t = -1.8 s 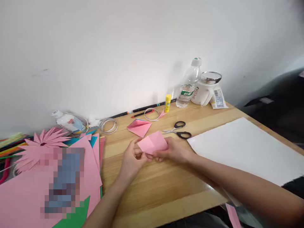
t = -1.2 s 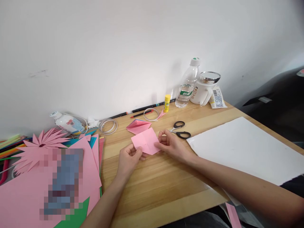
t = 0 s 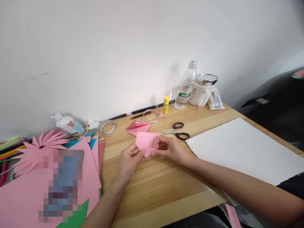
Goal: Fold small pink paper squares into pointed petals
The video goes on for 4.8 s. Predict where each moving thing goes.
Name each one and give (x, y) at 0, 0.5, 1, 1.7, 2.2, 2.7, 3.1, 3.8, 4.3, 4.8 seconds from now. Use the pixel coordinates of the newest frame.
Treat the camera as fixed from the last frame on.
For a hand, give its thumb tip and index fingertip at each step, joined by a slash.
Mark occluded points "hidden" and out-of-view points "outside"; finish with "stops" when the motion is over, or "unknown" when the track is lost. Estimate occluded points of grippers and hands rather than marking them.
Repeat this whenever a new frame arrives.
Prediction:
small pink paper square: (147, 142) (150, 142) (151, 144) (152, 149) (155, 145) (155, 143) (154, 145) (151, 143) (151, 143) (147, 143)
left hand: (147, 150)/(147, 144) (150, 151)/(152, 148) (154, 154)/(154, 153) (156, 156)/(154, 156) (157, 159)/(156, 155) (152, 150)/(156, 154) (157, 158)/(159, 156) (153, 153)/(154, 153) (152, 152)/(154, 151) (149, 150)/(149, 145)
right hand: (152, 154)/(156, 150) (153, 153)/(155, 129) (153, 154)/(152, 136) (152, 154)/(150, 140) (154, 148)/(155, 144) (154, 147)/(155, 140) (153, 148)/(155, 142) (153, 152)/(153, 144) (153, 153)/(152, 141) (153, 150)/(150, 148)

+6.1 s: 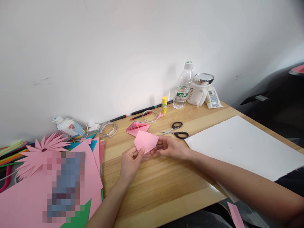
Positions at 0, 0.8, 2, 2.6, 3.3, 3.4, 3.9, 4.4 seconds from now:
small pink paper square: (146, 141) (150, 145) (155, 163) (155, 160) (157, 165) (158, 167) (156, 164) (157, 164)
left hand: (149, 149)/(149, 148) (152, 156)/(151, 150) (151, 152)/(151, 155) (153, 154)/(152, 160) (156, 158)/(153, 164) (157, 159)/(151, 167) (152, 153)/(153, 162) (150, 158)/(153, 154)
right hand: (155, 156)/(149, 148) (152, 154)/(153, 150) (152, 154)/(154, 154) stops

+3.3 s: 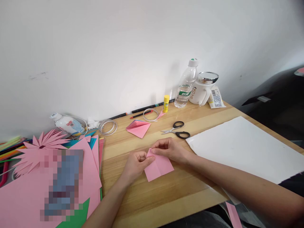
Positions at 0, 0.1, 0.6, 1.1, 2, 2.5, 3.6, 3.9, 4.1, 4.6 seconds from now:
small pink paper square: (158, 165) (158, 167) (156, 165) (158, 165) (157, 163) (158, 168) (147, 150) (147, 146) (147, 144) (147, 143)
left hand: (156, 158)/(153, 164) (158, 160)/(151, 167) (153, 153)/(153, 162) (150, 158)/(154, 154) (150, 158)/(154, 149) (154, 157)/(159, 156) (144, 146)/(148, 145) (149, 150)/(152, 143) (148, 149)/(152, 143) (151, 153)/(152, 143)
right hand: (153, 152)/(152, 154) (152, 155)/(152, 156) (152, 151)/(153, 152) (152, 155)/(153, 154) (152, 153)/(154, 154) (152, 152)/(155, 155) (153, 164)/(149, 155) (152, 160)/(154, 156) (151, 153)/(155, 154) (152, 152)/(155, 149)

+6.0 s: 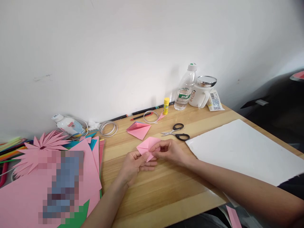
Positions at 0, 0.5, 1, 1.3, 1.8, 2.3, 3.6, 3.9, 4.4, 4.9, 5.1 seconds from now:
small pink paper square: (148, 148) (148, 148) (149, 148) (149, 147) (148, 147) (149, 146) (152, 145) (153, 151) (148, 154) (146, 151) (145, 151)
left hand: (152, 154)/(154, 156) (154, 158)/(156, 157) (153, 154)/(157, 159) (156, 159)/(158, 159) (154, 156)/(157, 157) (154, 156)/(155, 158) (156, 158)/(154, 152) (149, 153)/(146, 160) (147, 149)/(151, 153) (145, 147)/(149, 148) (145, 147)/(148, 147)
right hand: (153, 155)/(151, 155) (154, 153)/(151, 152) (154, 156)/(151, 151) (153, 155)/(152, 151) (153, 154)/(153, 149) (154, 155)/(155, 135) (155, 155)/(154, 146) (155, 144)/(157, 138) (155, 148)/(152, 149) (154, 156)/(149, 155) (154, 158)/(151, 155)

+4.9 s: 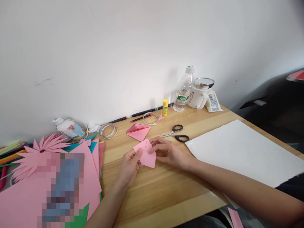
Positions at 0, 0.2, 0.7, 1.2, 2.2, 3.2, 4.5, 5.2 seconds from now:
left hand: (145, 149)/(148, 150) (144, 149)/(148, 149) (147, 151)/(150, 149) (151, 156)/(151, 147) (153, 157)/(152, 153) (153, 155)/(156, 152) (155, 158)/(156, 156) (157, 162)/(157, 158)
right hand: (154, 158)/(149, 157) (154, 160)/(151, 157) (155, 169)/(151, 159) (154, 159)/(156, 154) (152, 157)/(154, 152) (153, 156)/(154, 154) (152, 157)/(153, 154) (154, 160)/(153, 154)

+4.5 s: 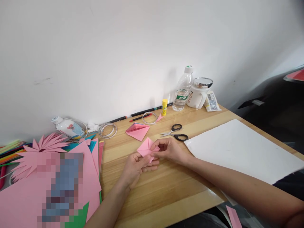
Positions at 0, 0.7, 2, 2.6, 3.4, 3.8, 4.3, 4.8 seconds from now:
small pink paper square: (147, 149) (147, 151) (147, 149) (147, 149) (144, 150) (146, 153) (149, 164) (149, 158)
left hand: (154, 156)/(155, 155) (157, 161)/(156, 156) (154, 157)/(152, 155) (152, 157)/(151, 154) (151, 156)/(150, 152) (146, 150)/(148, 153) (153, 158)/(150, 164) (145, 148)/(152, 156)

